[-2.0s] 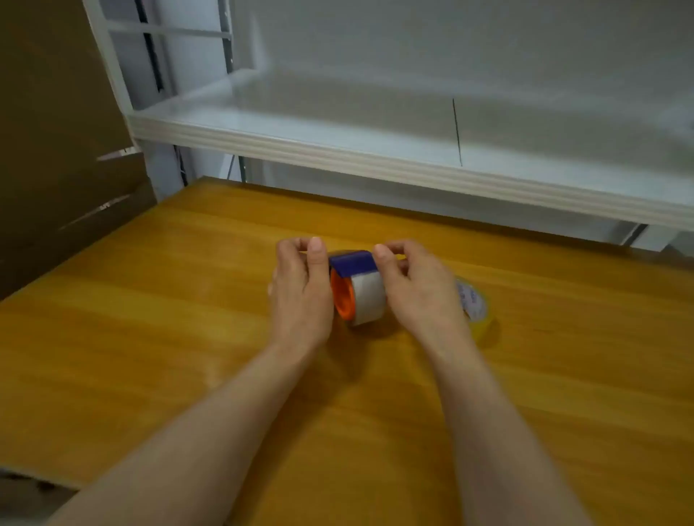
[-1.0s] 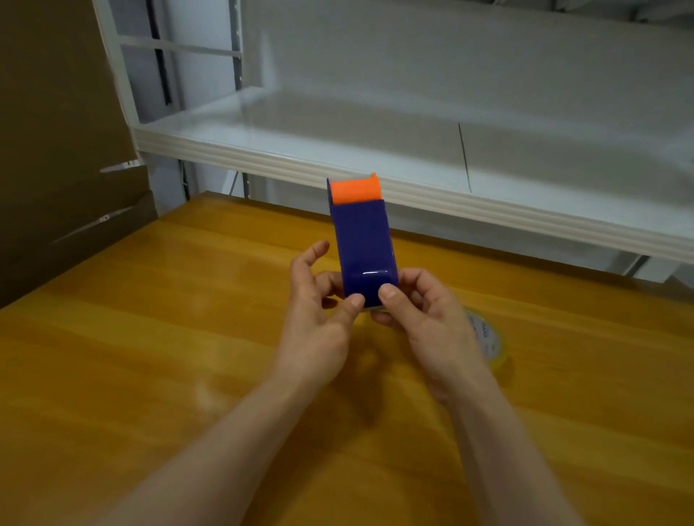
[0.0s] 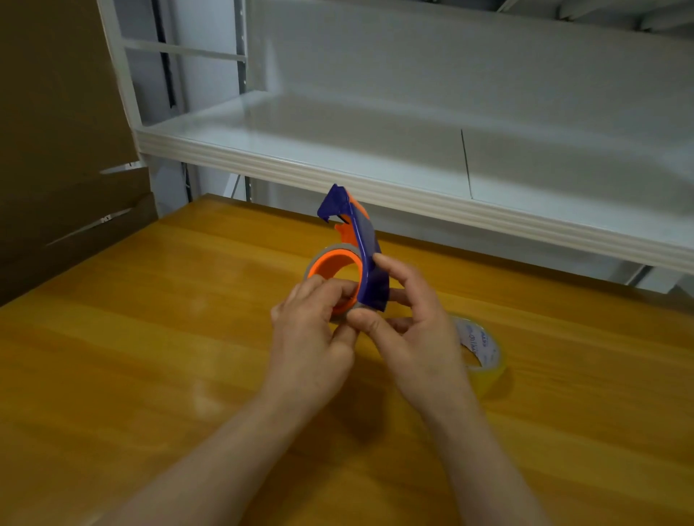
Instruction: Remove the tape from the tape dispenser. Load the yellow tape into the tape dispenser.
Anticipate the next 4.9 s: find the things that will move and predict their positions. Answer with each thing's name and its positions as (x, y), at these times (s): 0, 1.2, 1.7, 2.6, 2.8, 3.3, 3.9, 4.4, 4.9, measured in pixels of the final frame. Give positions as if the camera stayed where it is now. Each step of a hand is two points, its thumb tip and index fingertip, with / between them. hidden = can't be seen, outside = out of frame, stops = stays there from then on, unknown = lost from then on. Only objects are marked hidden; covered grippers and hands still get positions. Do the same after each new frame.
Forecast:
blue and orange tape dispenser: (356, 252) (376, 258) (375, 260) (423, 277) (422, 278) (420, 276) (382, 283) (358, 306) (362, 333)
thin whitish tape roll: (334, 278) (363, 289) (359, 286) (327, 269) (313, 290) (319, 276) (306, 275) stops
left hand: (361, 314)/(366, 290) (369, 312)/(370, 290) (366, 311)/(368, 282) (334, 300)/(342, 276) (315, 300)/(326, 281) (323, 280)/(318, 256) (360, 306)/(358, 301) (328, 322)/(335, 315) (328, 322)/(342, 313)
right hand: (351, 311)/(375, 253) (426, 267)/(435, 261) (405, 277)/(393, 278) (482, 265)/(435, 273) (484, 265)/(435, 274) (483, 266)/(430, 274) (441, 273)/(436, 266) (401, 316)/(400, 316) (353, 328)/(381, 339)

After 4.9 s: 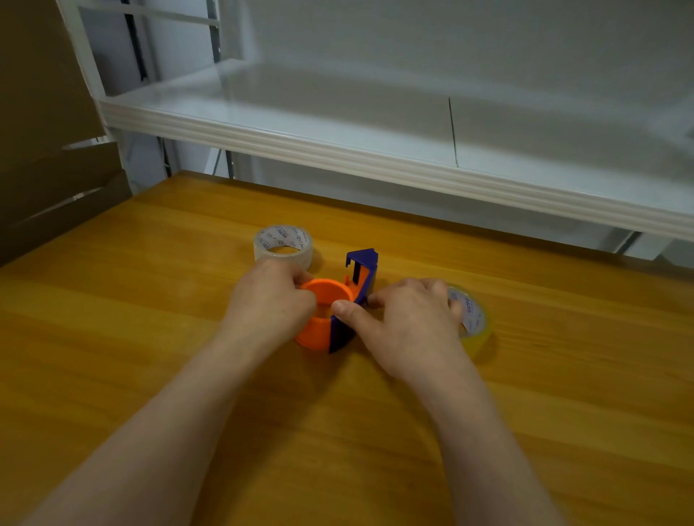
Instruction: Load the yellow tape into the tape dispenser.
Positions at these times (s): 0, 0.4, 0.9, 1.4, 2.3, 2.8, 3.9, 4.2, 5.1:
blue and orange tape dispenser: (340, 304) (330, 294) (355, 297) (358, 298) (347, 311) stops
yellow tape roll: (464, 319) (464, 319) (459, 320) (453, 315) (361, 224) (373, 232) (375, 226) (370, 236) (373, 234)
left hand: (307, 295)/(322, 286) (277, 268)/(282, 248) (336, 273)/(356, 248) (349, 267)/(364, 243) (351, 236)/(367, 237) (365, 245)/(367, 229) (385, 270)/(384, 238) (351, 239)/(362, 230) (375, 258)/(387, 231)
right hand: (331, 299)/(363, 311) (344, 298)/(358, 298) (422, 297)/(423, 302) (436, 319)/(434, 306) (372, 258)/(362, 247) (390, 251)/(380, 261) (385, 254)/(379, 264) (381, 261)/(377, 269) (385, 252)/(380, 266)

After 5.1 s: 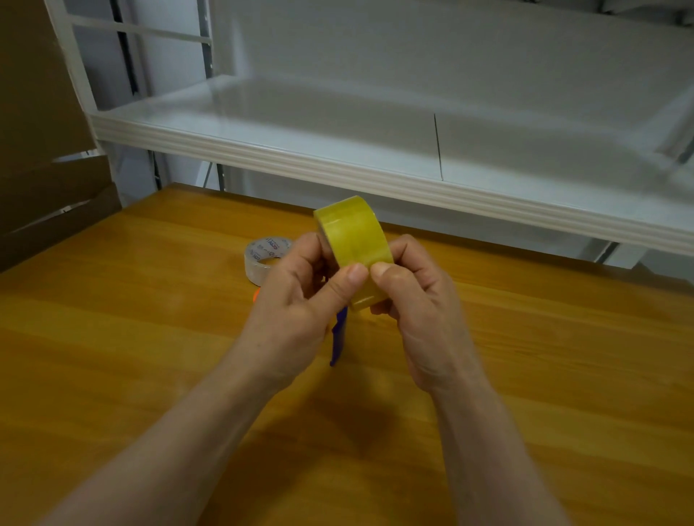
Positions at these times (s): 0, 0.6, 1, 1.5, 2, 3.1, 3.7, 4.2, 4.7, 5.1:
yellow tape roll: (354, 249) (353, 251) (353, 257) (351, 260) (353, 267) (355, 261) stops
left hand: (362, 270)/(373, 244) (364, 276)/(366, 253) (354, 267)/(363, 251) (348, 274)/(365, 257) (356, 279)/(370, 257) (382, 288)/(374, 250) (383, 292)/(374, 253) (383, 288)/(375, 253) (380, 289)/(372, 251) (355, 265)/(356, 241)
right hand: (372, 263)/(367, 276) (375, 265)/(365, 276) (374, 261)/(362, 276) (378, 264)/(366, 283) (379, 267)/(357, 273) (384, 260)/(373, 267) (375, 262)/(365, 267) (383, 261)/(376, 272) (377, 262)/(369, 271) (372, 260)/(359, 244)

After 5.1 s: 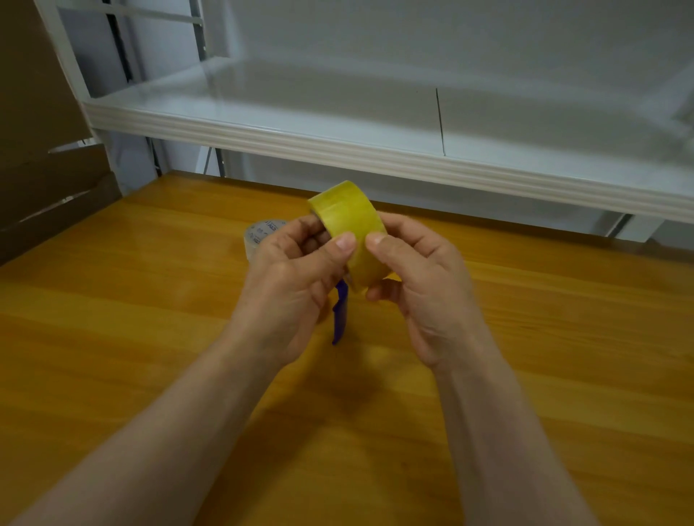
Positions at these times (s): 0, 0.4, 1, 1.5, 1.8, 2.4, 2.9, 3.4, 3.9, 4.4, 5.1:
yellow tape roll: (349, 233) (355, 239) (348, 241) (346, 240) (347, 248) (356, 242) (354, 239) (352, 243) (352, 246) (352, 244) (347, 241)
left hand: (351, 239)/(353, 216) (347, 231)/(328, 192) (344, 228)/(339, 218) (318, 224)/(324, 233) (312, 216)/(317, 225) (345, 231)/(340, 205) (336, 224)/(334, 213) (339, 231)/(338, 218) (340, 228)/(336, 213) (325, 215)/(329, 200) (333, 220)/(327, 224)
right hand: (370, 235)/(356, 219) (361, 242)/(354, 214) (350, 246)/(346, 213) (343, 251)/(340, 217) (343, 247)/(338, 208) (364, 238)/(365, 216) (353, 244)/(354, 208) (345, 254)/(347, 206) (347, 250)/(350, 208) (348, 250)/(348, 211) (342, 250)/(343, 214)

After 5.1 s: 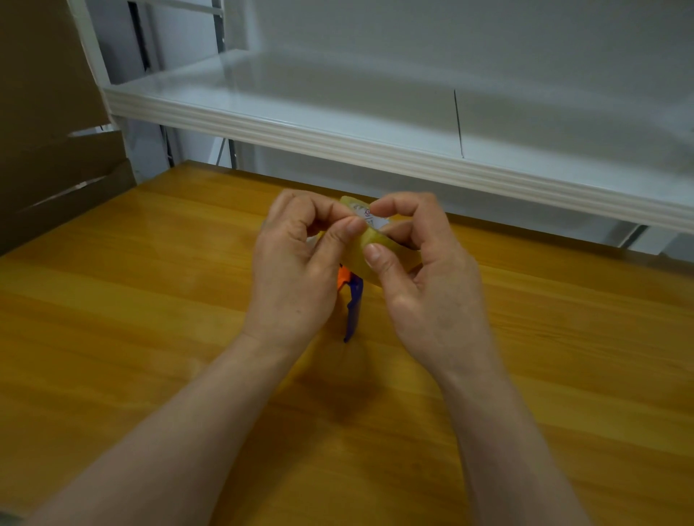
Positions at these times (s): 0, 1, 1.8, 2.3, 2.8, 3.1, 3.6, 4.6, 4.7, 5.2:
blue and orange tape dispenser: (348, 287) (348, 287) (348, 287) (348, 287) (319, 287) (325, 284) (339, 287) (427, 232) (417, 232) (406, 225)
yellow tape roll: (371, 239) (387, 247) (390, 257) (377, 273) (288, 206) (291, 217) (301, 225) (347, 267) (351, 270) (355, 275)
left hand: (357, 216)/(351, 220) (395, 238)/(377, 208) (372, 217)/(372, 214) (363, 219)/(350, 213) (235, 168)/(229, 163) (239, 176)/(234, 172) (249, 182)/(248, 181) (319, 216)/(320, 215) (323, 220)/(324, 220) (327, 220)/(329, 221)
right hand: (365, 247)/(369, 211) (406, 216)/(404, 218) (400, 219)/(399, 219) (391, 213)/(377, 209) (338, 261)/(358, 244) (335, 289)/(365, 243) (369, 279)/(370, 293) (411, 248)/(452, 195) (390, 251)/(443, 192) (378, 251)/(434, 188)

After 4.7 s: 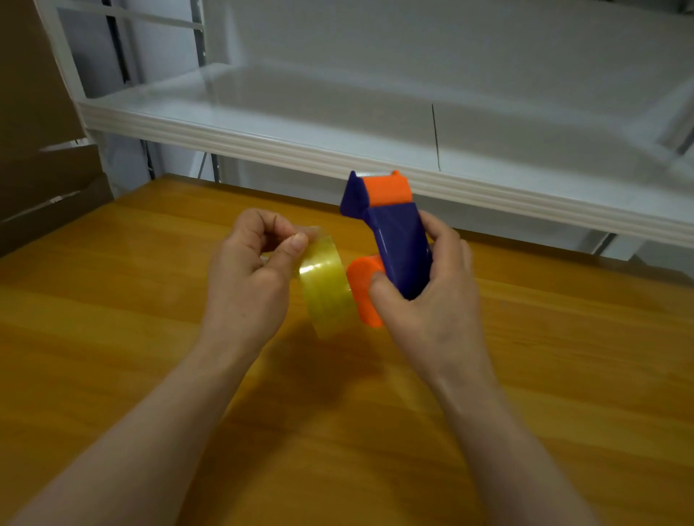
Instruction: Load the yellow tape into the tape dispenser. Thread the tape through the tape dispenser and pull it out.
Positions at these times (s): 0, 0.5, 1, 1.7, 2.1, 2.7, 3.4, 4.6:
blue and orange tape dispenser: (390, 247) (380, 242) (352, 245) (326, 262) (306, 269) (308, 299) (332, 312) (357, 323)
yellow tape roll: (327, 285) (331, 291) (316, 283) (304, 286) (276, 281) hidden hidden hidden
left hand: (299, 236)/(299, 237) (303, 237)/(304, 238) (292, 232)/(290, 237) (290, 248)/(292, 247) (271, 258)/(278, 245) (280, 244)/(280, 240) (315, 274)/(324, 259) (341, 244)/(338, 221)
right hand: (365, 267)/(415, 207) (352, 268)/(406, 205) (327, 285)/(382, 216) (293, 308)/(357, 225) (283, 329)/(332, 244) (310, 315)/(334, 238) (398, 245)/(340, 260) (372, 285)/(365, 281)

